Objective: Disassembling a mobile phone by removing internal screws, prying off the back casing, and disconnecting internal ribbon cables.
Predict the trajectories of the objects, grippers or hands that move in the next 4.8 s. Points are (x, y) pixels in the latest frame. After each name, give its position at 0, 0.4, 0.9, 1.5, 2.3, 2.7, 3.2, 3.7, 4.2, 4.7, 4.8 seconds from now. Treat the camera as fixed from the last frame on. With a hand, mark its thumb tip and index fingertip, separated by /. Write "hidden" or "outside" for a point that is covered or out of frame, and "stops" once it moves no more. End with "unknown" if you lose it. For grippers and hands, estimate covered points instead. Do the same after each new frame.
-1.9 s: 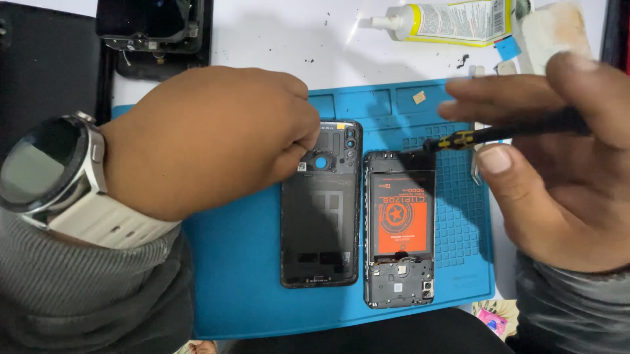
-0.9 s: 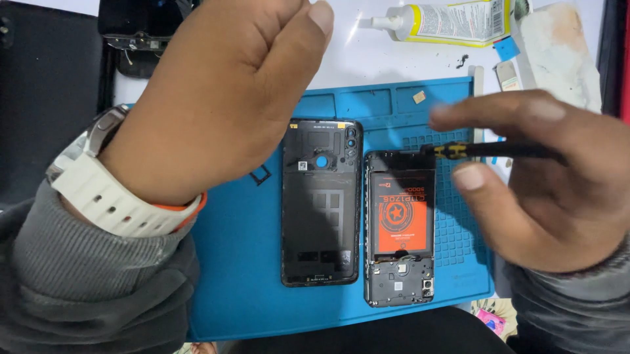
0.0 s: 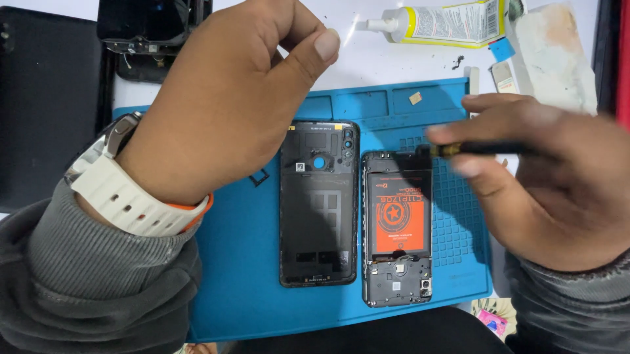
black and yellow screwdriver: (477, 148) (503, 129) (506, 140) (507, 147) (504, 157) (508, 153) (510, 156) (510, 156) (517, 157) (495, 142) (494, 141)
tiny screw: hidden (367, 90) (380, 128) (378, 128) (379, 125) (381, 124) (378, 127) (379, 129) (367, 135) hidden hidden
left hand: (328, 33)/(312, 71) (356, 82)/(352, 99) (373, 118)/(351, 145) (377, 110)/(358, 139) (379, 109)/(363, 146) (378, 101)/(369, 150) (375, 107)/(374, 152) (379, 105)/(376, 150) (368, 73)/(382, 125) (344, 105)/(343, 106) (345, 111)/(335, 115)
right hand: (459, 147)/(456, 130) (484, 128)/(598, 43) (517, 121)/(501, 118) (520, 131)/(507, 131) (519, 159)/(595, 159) (523, 148)/(590, 146) (519, 151)/(521, 148) (519, 160)/(626, 148) (525, 151)/(505, 135) (494, 139)/(607, 67) (489, 141)/(600, 66)

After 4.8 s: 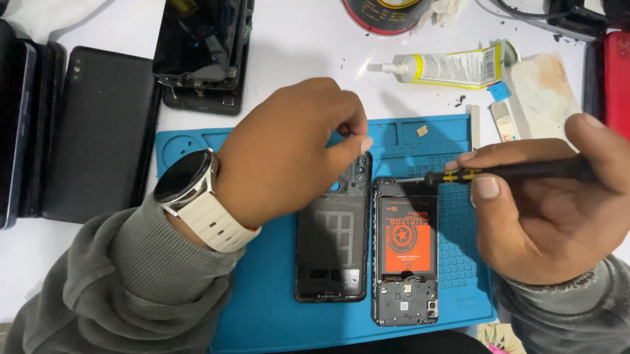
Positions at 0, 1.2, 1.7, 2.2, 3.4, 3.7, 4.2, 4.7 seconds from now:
black and yellow screwdriver: (492, 173) (437, 178) (439, 181) (439, 181) (432, 190) (534, 125) (491, 139) (508, 143)
left hand: (360, 142)/(351, 145) (329, 135)/(322, 141) (314, 184)/(300, 196) (311, 183)/(289, 198) (307, 184)/(306, 197) (326, 195)/(314, 195) (311, 193)/(310, 200) (342, 201)/(330, 200)
right hand: (488, 173)/(577, 116) (430, 192)/(452, 135) (420, 197)/(440, 140) (404, 199)/(444, 159) (406, 201)/(434, 171) (508, 107)/outside (474, 144)/(518, 54) (494, 146)/(536, 64)

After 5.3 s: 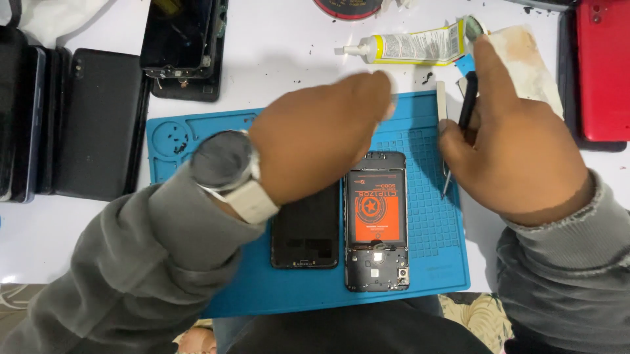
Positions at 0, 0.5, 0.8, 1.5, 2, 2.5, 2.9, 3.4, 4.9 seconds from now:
black and yellow screwdriver: (463, 122) (453, 125) (448, 128) (384, 109) stops
dark ASUS phone back cover: (305, 206) (305, 206) (305, 196) (343, 191) (302, 186) (334, 184) (388, 193) (390, 188) (336, 197)
long black volume button: hidden (362, 139) (362, 139) (362, 138) (362, 138) (368, 135) (374, 132) hidden hidden
left hand: (359, 134)/(370, 120) (345, 127)/(351, 97) (310, 134)/(305, 129) (319, 98)/(326, 107) (280, 98)/(309, 116) (296, 89)/(321, 111) (337, 119)/(359, 133) (354, 131)/(374, 113) (316, 108)/(315, 129)
right hand: (453, 126)/(485, 37) (442, 131)/(464, 49) (443, 131)/(456, 69) (407, 136)/(394, 109) (377, 141)/(371, 132) (376, 130)/(375, 129) (382, 135)/(385, 128) (393, 140)/(396, 123) (390, 140)/(378, 130)

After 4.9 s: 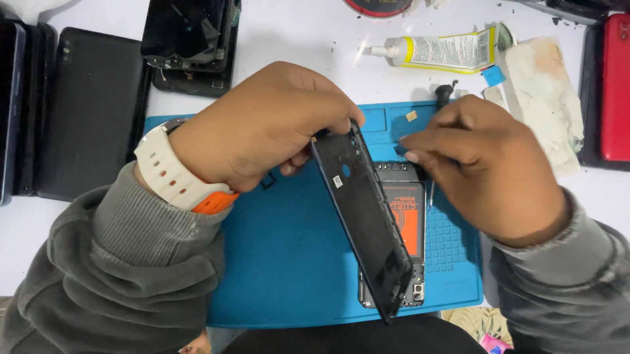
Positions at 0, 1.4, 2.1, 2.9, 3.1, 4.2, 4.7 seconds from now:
dark ASUS phone back cover: (363, 218) (420, 199) (429, 202) (432, 201) (430, 202) (332, 157) (323, 139)
phone body with orange battery: (404, 228) (404, 228) (404, 228) (404, 228) (404, 228) (404, 228) (390, 236)
short black power button: (401, 149) (422, 158) hidden hidden hidden hidden hidden
left hand: (347, 121)/(344, 144) (373, 133)/(387, 126) (392, 148)/(398, 130) (392, 150)/(400, 130) (392, 151)/(398, 135) (350, 60)/(360, 76) (331, 47)/(352, 59)
right hand: (413, 154)/(403, 143) (436, 157)/(439, 153) (429, 158)/(438, 160) (436, 156)/(435, 163) (430, 159)/(435, 168) (415, 177)/(396, 147) (420, 256)/(358, 248)

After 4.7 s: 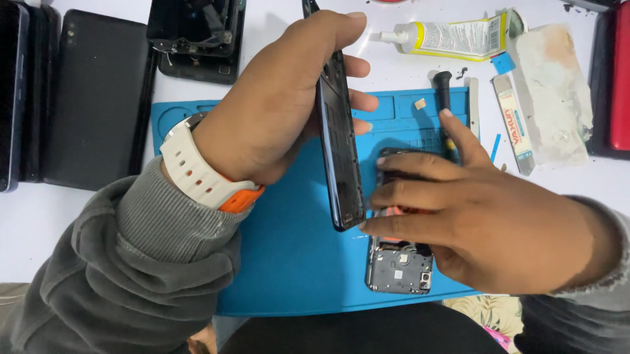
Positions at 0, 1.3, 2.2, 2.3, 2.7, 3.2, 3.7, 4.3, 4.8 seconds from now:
dark ASUS phone back cover: (337, 123) (325, 109) (394, 179) (397, 185) (403, 192) (417, 186) (438, 180) (458, 180) (459, 181)
phone body with orange battery: (402, 222) (455, 176) (450, 183) (446, 185) (439, 191) (460, 189) (440, 181) (458, 180) (458, 181)
left hand: (352, 25)/(367, 42) (337, 8)/(345, 39) (444, 71)/(432, 80) (452, 88)/(433, 93) (469, 118)/(429, 102) (425, 105)/(423, 92) (418, 119)/(417, 79) (435, 148)/(442, 108) (436, 151)/(441, 104)
right hand: (430, 244)/(368, 235) (490, 123)/(447, 100) (466, 133)/(469, 131) (461, 135)/(469, 134) (440, 150)/(464, 141) (469, 122)/(450, 132) (465, 142)/(453, 129) (469, 139)/(479, 93) (493, 119)/(484, 82)

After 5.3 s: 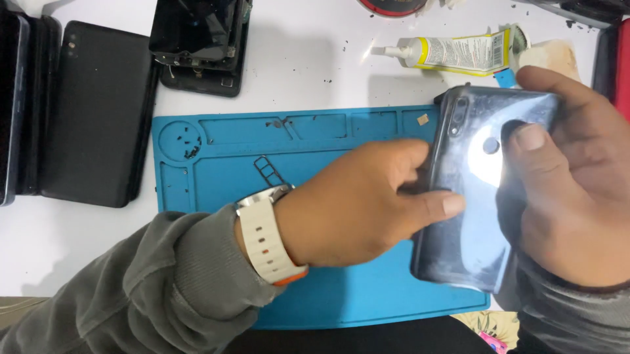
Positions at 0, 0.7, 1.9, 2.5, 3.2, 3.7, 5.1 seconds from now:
dark ASUS phone back cover: (477, 189) (467, 142) (440, 89) (426, 95) (447, 123) (469, 158) (469, 226)
phone body with orange battery: (477, 189) (467, 142) (440, 89) (426, 95) (447, 123) (469, 158) (469, 226)
left hand: (460, 199)/(467, 187) (448, 163)/(460, 145) (413, 100)/(428, 80) (402, 98)/(428, 81) (428, 122)/(451, 102) (450, 153)/(469, 133) (456, 217)/(463, 216)
right hand: (523, 128)/(526, 78) (493, 156)/(481, 122) (504, 154)/(510, 221) (476, 193)/(476, 230) (484, 201)/(500, 249) (492, 172)/(509, 230) (511, 135)/(479, 130)

